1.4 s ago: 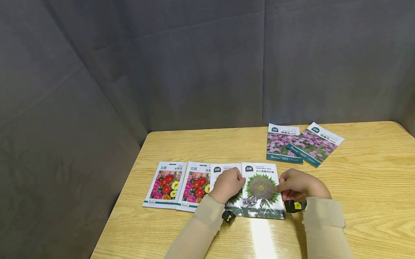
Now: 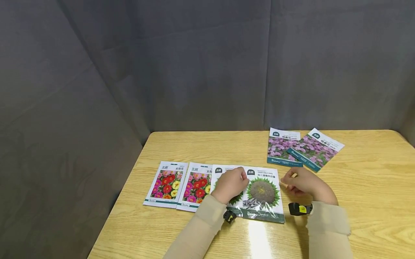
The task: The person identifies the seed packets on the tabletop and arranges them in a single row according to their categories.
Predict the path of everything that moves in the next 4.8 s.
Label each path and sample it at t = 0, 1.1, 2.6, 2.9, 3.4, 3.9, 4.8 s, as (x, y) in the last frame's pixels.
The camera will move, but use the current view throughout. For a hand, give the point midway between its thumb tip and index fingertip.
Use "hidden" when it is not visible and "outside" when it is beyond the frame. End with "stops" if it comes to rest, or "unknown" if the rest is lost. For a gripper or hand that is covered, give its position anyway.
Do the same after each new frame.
pink cosmos seed packet: (284, 147) (284, 148) (276, 148) (275, 146) (282, 155) (288, 171) (301, 182)
left hand: (245, 178) (265, 151) (261, 155) (258, 156) (262, 165) (267, 175) (277, 185)
right hand: (280, 179) (299, 161) (291, 160) (289, 160) (294, 162) (303, 174) (316, 188)

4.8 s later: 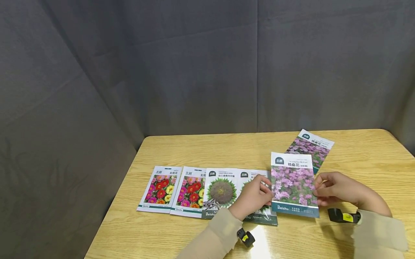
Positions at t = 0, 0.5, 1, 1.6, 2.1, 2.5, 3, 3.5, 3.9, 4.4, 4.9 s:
pink cosmos seed packet: (293, 183) (296, 192) (295, 197) stops
left hand: (270, 186) (273, 194) (274, 196) (274, 196) (275, 196) (275, 195) (279, 171) (278, 152) (282, 152) stops
right hand: (308, 189) (311, 194) (310, 197) (309, 198) (308, 198) (308, 196) (316, 171) (327, 161) (321, 160) (319, 160) (321, 164)

